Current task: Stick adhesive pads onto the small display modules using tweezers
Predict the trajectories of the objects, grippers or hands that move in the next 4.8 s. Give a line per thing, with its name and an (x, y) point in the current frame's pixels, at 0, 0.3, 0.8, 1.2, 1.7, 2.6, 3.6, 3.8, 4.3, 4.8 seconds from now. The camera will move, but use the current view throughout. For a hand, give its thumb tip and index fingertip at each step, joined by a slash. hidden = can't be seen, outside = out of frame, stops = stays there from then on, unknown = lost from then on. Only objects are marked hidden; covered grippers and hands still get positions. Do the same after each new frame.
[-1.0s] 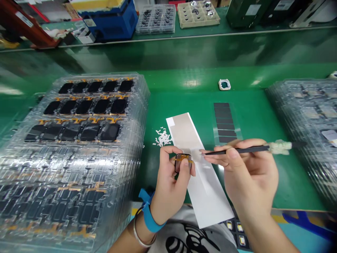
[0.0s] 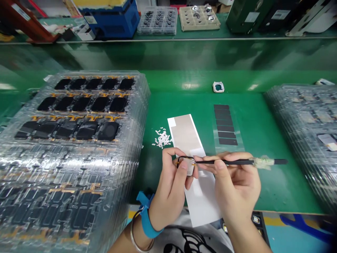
black tweezers with taped handle: (240, 162) (240, 162) (239, 161) (249, 163) (288, 159) (296, 173) (305, 172) (305, 173) (302, 173) (325, 196)
small black display module with orange flex cable: (186, 166) (186, 166) (186, 166) (182, 167) (216, 182) (234, 183) (227, 182) (223, 184) (208, 173) (208, 167)
left hand: (183, 158)/(186, 160) (183, 158)/(186, 160) (184, 158)/(185, 161) (188, 160)/(180, 163) (218, 181)/(220, 181) (236, 188)/(241, 190) (235, 186)/(239, 186) (233, 188)/(240, 184) (221, 176)/(226, 179) (212, 169)/(220, 153)
right hand: (215, 158)/(224, 159) (215, 159)/(224, 159) (214, 157)/(223, 158) (229, 160)/(238, 159) (261, 158)/(267, 158) (264, 174)/(273, 173) (271, 169)/(283, 170) (272, 169)/(286, 170) (267, 169)/(280, 170) (263, 182)/(299, 188)

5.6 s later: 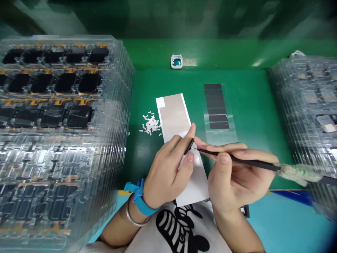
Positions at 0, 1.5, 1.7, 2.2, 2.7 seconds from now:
black tweezers with taped handle: (258, 164) (257, 171) (258, 171) (258, 171) (258, 176)
right hand: (219, 153)/(237, 156) (214, 160)/(240, 161) (213, 159)/(239, 161) (213, 158)/(236, 159) (211, 164)/(236, 164)

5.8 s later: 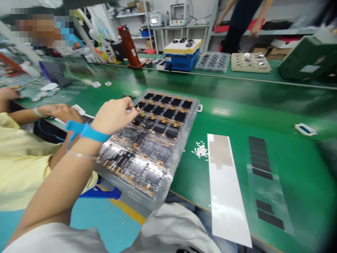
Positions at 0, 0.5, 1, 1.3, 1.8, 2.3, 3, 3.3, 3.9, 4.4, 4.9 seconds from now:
black tweezers with taped handle: hidden (265, 165) (246, 185) (240, 183) (250, 167) (226, 147) (255, 168) (252, 167) (251, 174) (253, 177) (267, 159)
small black display module with orange flex cable: (132, 108) (237, 172) (224, 165) (222, 165) (232, 179) (224, 169) (223, 167) (224, 168) (222, 168) (222, 168) (216, 162)
left hand: (135, 112)/(135, 115) (240, 175)/(243, 177) (227, 166)/(231, 165) (226, 169)/(230, 167) (234, 180)/(238, 183) (228, 170)/(227, 172) (226, 166)/(223, 169) (224, 165)/(222, 169) (222, 165)/(222, 166) (226, 169)/(223, 166) (217, 165)/(219, 165)

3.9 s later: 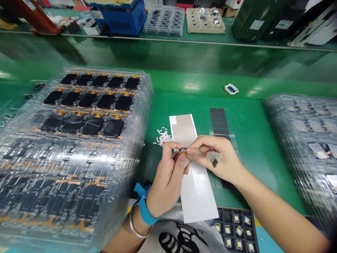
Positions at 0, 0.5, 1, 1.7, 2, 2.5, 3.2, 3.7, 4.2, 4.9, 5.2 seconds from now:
black tweezers with taped handle: (210, 156) (212, 158) (225, 132) (214, 139) (222, 137) (240, 167) (237, 168) (236, 167) (237, 167) (242, 168) (244, 167)
small black display module with orange flex cable: (182, 157) (182, 157) (177, 150) (178, 150) (179, 149) (184, 162) (184, 162) (183, 162) (183, 162) (181, 163) (180, 163)
beige square adhesive pad: hidden hidden (188, 149) (186, 151) (189, 150) (186, 163) (185, 164) (185, 164) (186, 164) (182, 162) (181, 163)
left hand: (182, 152)/(183, 153) (187, 156)/(184, 153) (179, 152)/(181, 152) (180, 152)/(182, 153) (181, 152)/(182, 154) (181, 155)/(185, 158) (181, 157)/(186, 160) (181, 156)/(185, 159) (182, 155)/(186, 159) (188, 159)/(181, 159) (188, 159)/(181, 163)
right hand: (186, 152)/(189, 159) (186, 154)/(189, 158) (210, 131)/(203, 142) (196, 143)/(198, 145) (205, 142)/(209, 142) (212, 161)/(221, 163) (210, 163)/(219, 164) (209, 163)/(218, 163) (209, 162)/(217, 163) (217, 163)/(227, 163) (219, 162)/(229, 162)

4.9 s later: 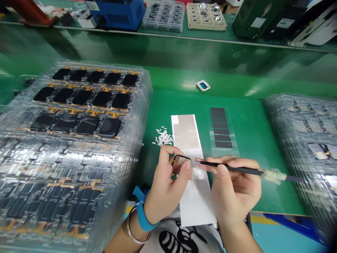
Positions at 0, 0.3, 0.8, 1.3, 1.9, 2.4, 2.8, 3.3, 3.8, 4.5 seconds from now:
black tweezers with taped handle: (245, 170) (247, 169) (282, 173) (281, 177) (279, 177) (284, 176) (328, 193) (286, 197) (255, 183) (250, 177)
small black display module with orange flex cable: (181, 164) (180, 164) (208, 170) (229, 177) (226, 176) (226, 177) (215, 178) (195, 161) (191, 159) (192, 158)
left hand: (188, 160)/(181, 160) (189, 161)/(181, 164) (210, 172)/(212, 174) (232, 179)/(230, 183) (231, 179)/(228, 183) (229, 180)/(228, 182) (224, 180)/(231, 178) (195, 163)/(210, 142) (192, 162)/(200, 141) (196, 163)/(200, 139)
right hand: (218, 164)/(230, 165) (221, 163)/(232, 164) (251, 172)/(259, 169) (257, 177)/(261, 177) (255, 176)/(259, 175) (259, 175)/(267, 175) (293, 183)/(311, 187) (232, 178)/(261, 185) (218, 172)/(237, 174) (217, 168)/(234, 169)

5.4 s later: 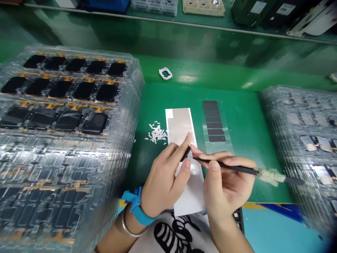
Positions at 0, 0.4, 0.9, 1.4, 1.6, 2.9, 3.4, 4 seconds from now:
black tweezers with taped handle: (243, 169) (243, 168) (246, 174) (245, 177) (244, 177) (247, 188) stops
left hand: (188, 159)/(192, 133) (188, 158)/(192, 133) (186, 158)/(196, 135) stops
right hand: (211, 161)/(226, 163) (209, 160)/(225, 162) (208, 165)/(226, 167) (205, 166)/(223, 168) (205, 167)/(224, 169) (205, 172)/(226, 176) (205, 173)/(224, 178) (205, 171)/(227, 177)

